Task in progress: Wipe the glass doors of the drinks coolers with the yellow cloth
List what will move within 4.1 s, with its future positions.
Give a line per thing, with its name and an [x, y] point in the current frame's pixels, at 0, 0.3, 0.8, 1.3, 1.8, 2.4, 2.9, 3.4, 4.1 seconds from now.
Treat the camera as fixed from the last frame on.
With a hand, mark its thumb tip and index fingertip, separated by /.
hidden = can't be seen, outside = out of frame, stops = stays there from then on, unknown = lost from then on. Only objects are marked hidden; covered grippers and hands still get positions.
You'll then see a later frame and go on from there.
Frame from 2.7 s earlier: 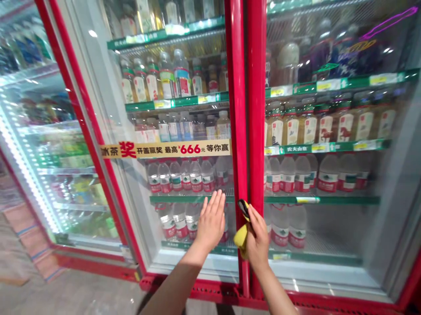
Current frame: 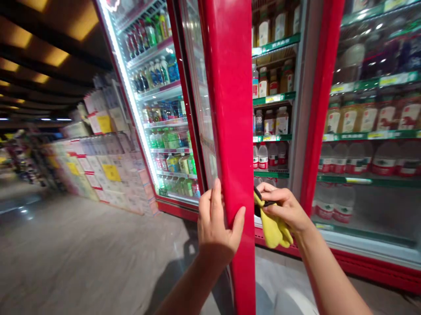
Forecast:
yellow cloth with black trim: [272, 224] [222, 241] [173, 232] [147, 214] [126, 214] [161, 219] [167, 270] [183, 255] [199, 240]
red-framed glass cooler door with yellow 666 banner: [214, 144] [182, 149] [166, 159] [159, 157] [158, 157] [162, 158] [159, 187] [157, 187] [156, 180]
left hand: [238, 208]/[217, 181] [195, 206]/[142, 186] [118, 204]/[64, 186] [87, 201]/[54, 187] [86, 200]/[58, 184] [126, 253]/[90, 251] [140, 270]/[109, 269] [161, 289]/[168, 269] [186, 282]/[191, 268]
right hand: [262, 208]/[256, 205] [210, 228]/[198, 225] [166, 212]/[172, 196] [148, 197]/[153, 186] [124, 229]/[117, 211] [163, 228]/[151, 226] [166, 285]/[156, 286] unknown

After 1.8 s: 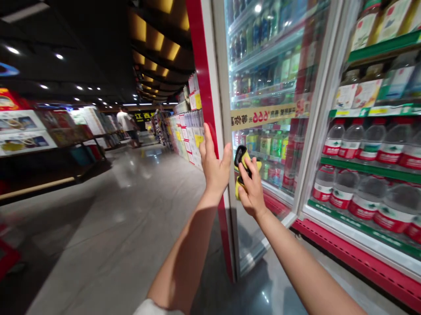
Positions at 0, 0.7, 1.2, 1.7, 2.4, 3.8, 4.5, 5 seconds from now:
yellow cloth with black trim: [243, 169] [265, 186] [253, 232] [265, 226] [277, 219] [291, 214] [283, 219] [286, 212]
red-framed glass cooler door with yellow 666 banner: [268, 115] [267, 119] [253, 153] [251, 153] [247, 146] [243, 151] [240, 147] [240, 148]
left hand: [229, 141]/[208, 121] [245, 206]/[220, 191] [252, 226]/[228, 212] [253, 247]/[262, 235] [267, 252]/[273, 242] [269, 241]/[277, 228] [268, 242]/[278, 229] [265, 249]/[275, 234]
right hand: [240, 182]/[236, 163] [266, 195]/[255, 188] [253, 245]/[245, 241] unknown

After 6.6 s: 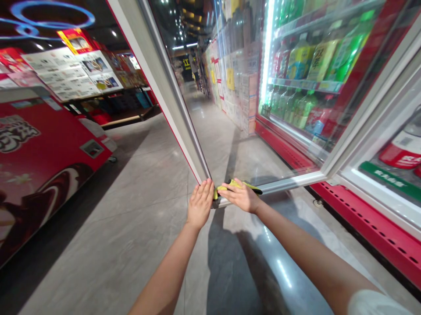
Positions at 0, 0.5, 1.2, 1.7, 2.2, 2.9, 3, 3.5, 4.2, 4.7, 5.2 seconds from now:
yellow cloth with black trim: [235, 186] [230, 170] [244, 169] [265, 153] [297, 159] [309, 154] [312, 159] [311, 165] [324, 150] [324, 142] [315, 150]
red-framed glass cooler door with yellow 666 banner: [260, 66] [264, 53] [253, 28] [248, 24] [241, 24] [259, 21] [260, 25] [269, 31] [268, 38] [267, 27] [263, 20]
left hand: [209, 197]/[213, 182] [209, 197]/[209, 181] [212, 192]/[220, 177] [237, 186]/[249, 169] [236, 186]/[250, 169] [257, 174]/[282, 157] [259, 174]/[283, 156] [261, 174]/[289, 158] stops
right hand: [227, 197]/[218, 195] [227, 187]/[215, 181] [244, 180]/[233, 173] [263, 170]/[253, 158] [287, 167]/[288, 152] [303, 160]/[309, 143] [305, 164]/[313, 147] [317, 160]/[327, 144] [322, 152]/[334, 135] [320, 145]/[327, 126] [306, 162]/[311, 139]

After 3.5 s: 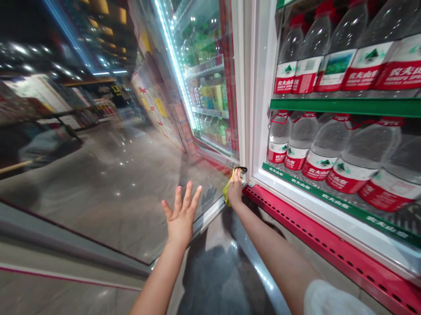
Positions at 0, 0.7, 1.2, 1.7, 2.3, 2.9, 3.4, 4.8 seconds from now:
yellow cloth with black trim: [232, 182] [237, 167] [232, 163] [228, 171] [221, 164] [203, 170] [209, 181] [174, 188]
red-framed glass cooler door with yellow 666 banner: [141, 92] [143, 97] [137, 90] [131, 84] [122, 76] [97, 19] [94, 69] [122, 76]
left hand: [185, 210]/[200, 189] [186, 210]/[200, 190] [186, 210]/[200, 190] [185, 211]/[199, 190] [185, 210]/[200, 190] [183, 212]/[197, 194] [155, 238]/[173, 216] [125, 256]/[136, 232]
right hand: [235, 177]/[237, 162] [236, 169]/[239, 154] [230, 166]/[230, 150] [225, 182]/[222, 163] [221, 173]/[219, 158] [203, 177]/[197, 161] [204, 191]/[198, 178] [168, 204]/[158, 190]

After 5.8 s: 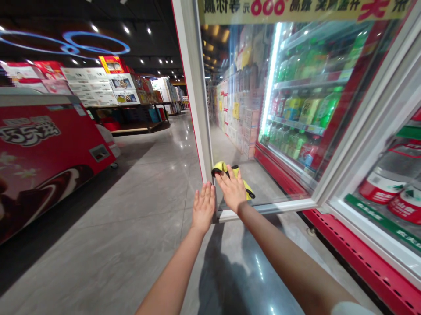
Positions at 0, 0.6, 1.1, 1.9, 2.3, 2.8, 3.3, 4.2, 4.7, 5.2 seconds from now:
yellow cloth with black trim: [230, 177] [231, 177] [251, 165] [281, 169] [289, 169] [293, 166] [307, 154] [309, 174] [318, 162] [331, 142]
red-framed glass cooler door with yellow 666 banner: [283, 53] [292, 18] [301, 3] [296, 10] [293, 3] [280, 26] [290, 29] [302, 10] outside outside
left hand: [208, 202]/[214, 185] [209, 201]/[212, 185] [239, 181]/[234, 161] [239, 191]/[257, 173] [245, 186]/[263, 170] [244, 187]/[261, 168] [248, 184]/[263, 168] stops
right hand: [224, 185]/[213, 174] [228, 183]/[216, 171] [247, 174]/[238, 160] [277, 175]/[275, 161] [286, 176]/[278, 163] [290, 173]/[289, 158] [304, 164]/[305, 148] [314, 169]/[328, 158] [318, 159]/[330, 144] [321, 148]/[328, 132]

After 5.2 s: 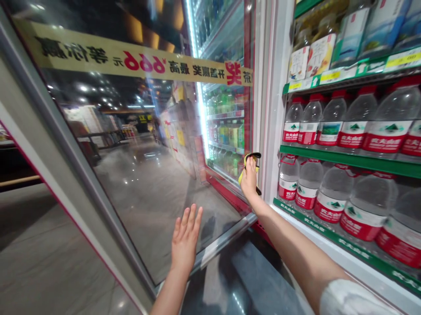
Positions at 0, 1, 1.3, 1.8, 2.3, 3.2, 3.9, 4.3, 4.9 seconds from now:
yellow cloth with black trim: [249, 168] [208, 184] [207, 179] [182, 194] [166, 219] [154, 217] [154, 204] [158, 191] [159, 196]
red-framed glass cooler door with yellow 666 banner: [178, 67] [177, 72] [177, 73] [176, 75] [178, 77] [179, 80] [181, 88] [175, 92] [181, 93]
left hand: [186, 233]/[200, 211] [184, 236]/[199, 215] [157, 245]/[174, 218] [141, 257]/[159, 229] [115, 287]/[125, 257] [126, 281]/[125, 251] [121, 294]/[126, 253] [127, 282]/[133, 243] [112, 266]/[119, 233]
right hand: [244, 175]/[245, 160] [208, 193]/[196, 177] [204, 189]/[198, 170] [181, 209]/[165, 194] [157, 234]/[137, 226] [139, 234]/[119, 223] [145, 221]/[122, 225] [149, 209]/[120, 212] [151, 214]/[122, 220]

